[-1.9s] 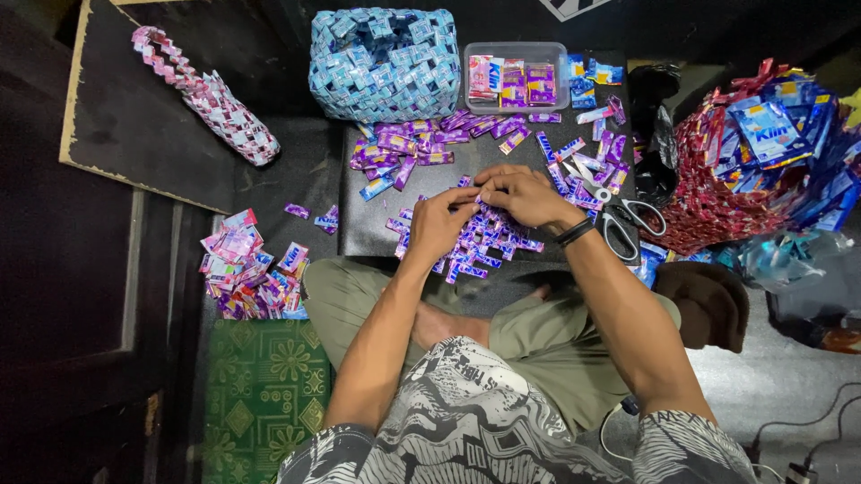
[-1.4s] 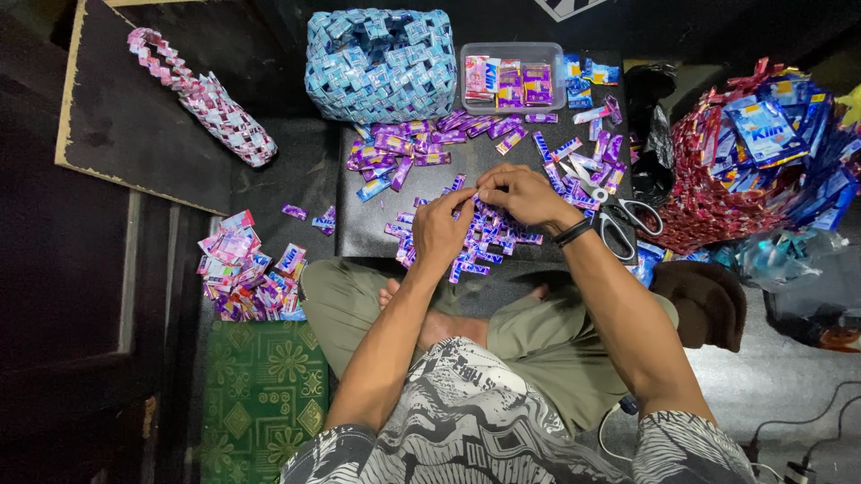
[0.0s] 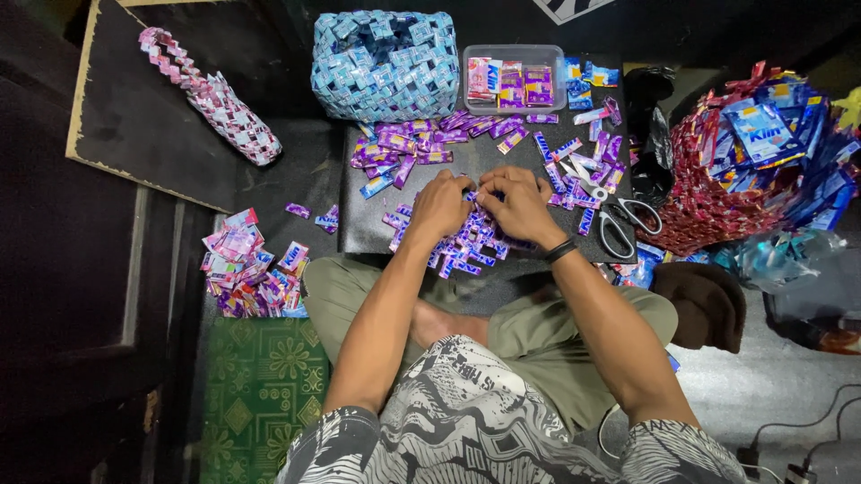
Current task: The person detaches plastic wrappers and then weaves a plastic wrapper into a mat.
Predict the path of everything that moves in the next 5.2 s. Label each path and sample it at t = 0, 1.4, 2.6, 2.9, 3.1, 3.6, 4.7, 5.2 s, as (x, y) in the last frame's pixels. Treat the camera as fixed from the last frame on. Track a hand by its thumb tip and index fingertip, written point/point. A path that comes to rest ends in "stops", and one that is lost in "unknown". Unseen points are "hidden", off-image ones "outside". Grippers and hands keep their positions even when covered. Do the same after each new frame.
purple woven wrapper mat: (460, 230) (465, 228) (468, 235) (470, 235) (471, 238) (473, 238) (486, 237) (486, 237)
left hand: (467, 203)/(472, 189) (472, 199)/(463, 186) (470, 209)/(470, 191) (470, 204)/(470, 197) (467, 207)/(468, 195) (471, 223)/(466, 194) (478, 207)/(481, 205) (477, 206)/(481, 203)

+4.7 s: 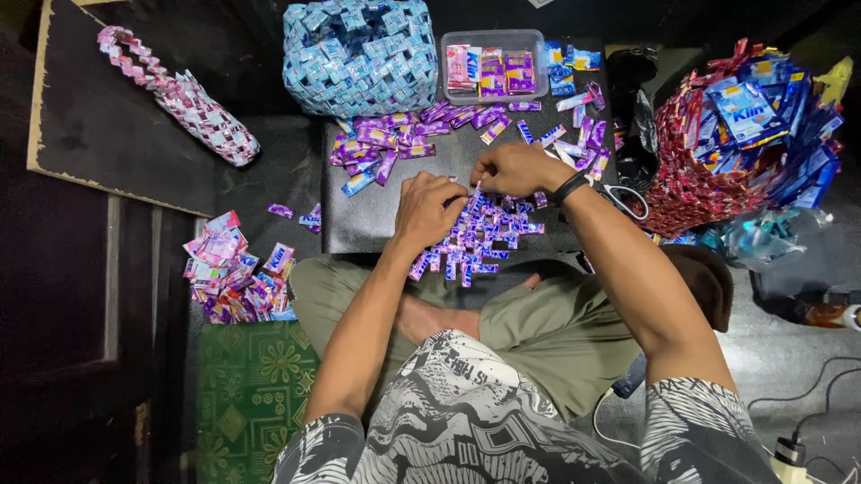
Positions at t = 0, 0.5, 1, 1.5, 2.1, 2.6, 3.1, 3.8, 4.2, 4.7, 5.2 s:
left hand: (463, 201)/(466, 198) (462, 200)/(465, 196) (462, 198)/(463, 197) (460, 196)/(461, 194) (459, 194)/(464, 189) (459, 198)/(460, 192) (479, 218)/(465, 186) (468, 199)/(468, 189) stops
right hand: (480, 185)/(482, 184) (473, 193)/(473, 188) (467, 177)/(465, 176) (470, 168)/(467, 165) (470, 195)/(468, 184) (469, 195)/(472, 187) (476, 194)/(483, 192) (474, 189)/(481, 187) (475, 191)/(481, 188) (474, 188)/(479, 184) (487, 194)/(495, 191)

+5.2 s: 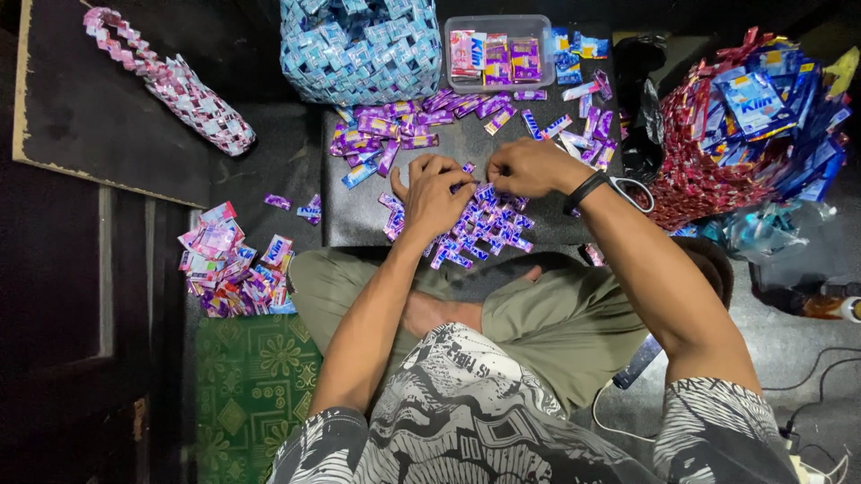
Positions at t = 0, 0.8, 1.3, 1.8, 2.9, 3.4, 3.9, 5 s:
folded purple wrapper strip: (546, 178) (546, 178) (546, 178) (546, 178) (546, 178) (546, 178) (543, 179) (525, 143)
right hand: (492, 185)/(501, 181) (486, 162)/(482, 158) (480, 185)/(480, 170) (479, 165)/(480, 154) (571, 117)/(575, 111) (571, 171)/(572, 164) (551, 191)/(559, 185) (534, 154)/(532, 148)

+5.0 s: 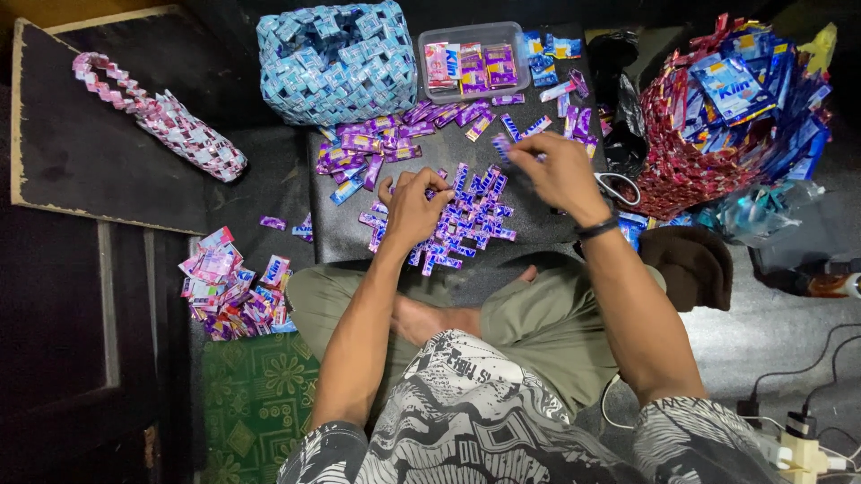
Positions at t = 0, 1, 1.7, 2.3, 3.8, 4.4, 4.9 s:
folded purple wrapper strip: (503, 147) (453, 182) (450, 178) (445, 178) (453, 175) (446, 172) (449, 164)
left hand: (451, 197)/(444, 190) (452, 196)/(444, 190) (442, 185)/(442, 180) stops
right hand: (512, 156)/(511, 151) (459, 178)/(456, 165) (456, 180)/(454, 172) (442, 171)/(446, 165) (463, 170)/(458, 165) (448, 177)/(460, 170) (455, 165)/(450, 158)

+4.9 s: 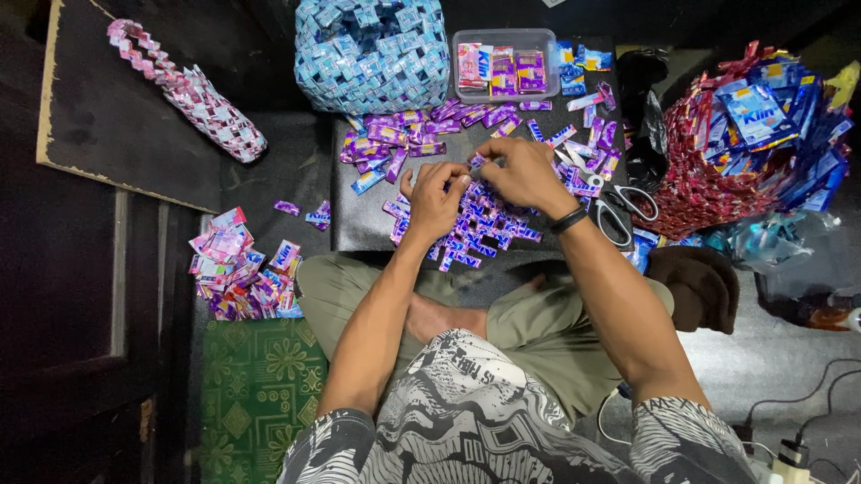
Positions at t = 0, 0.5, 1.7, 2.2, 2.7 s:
left hand: (467, 178)/(467, 177) (471, 178)/(463, 175) (480, 176)/(479, 174) (485, 181)/(489, 171) (486, 180)/(484, 177)
right hand: (481, 164)/(477, 157) (480, 175)/(484, 174) (480, 173)/(495, 170) (490, 171)/(502, 170) (489, 176)/(496, 175)

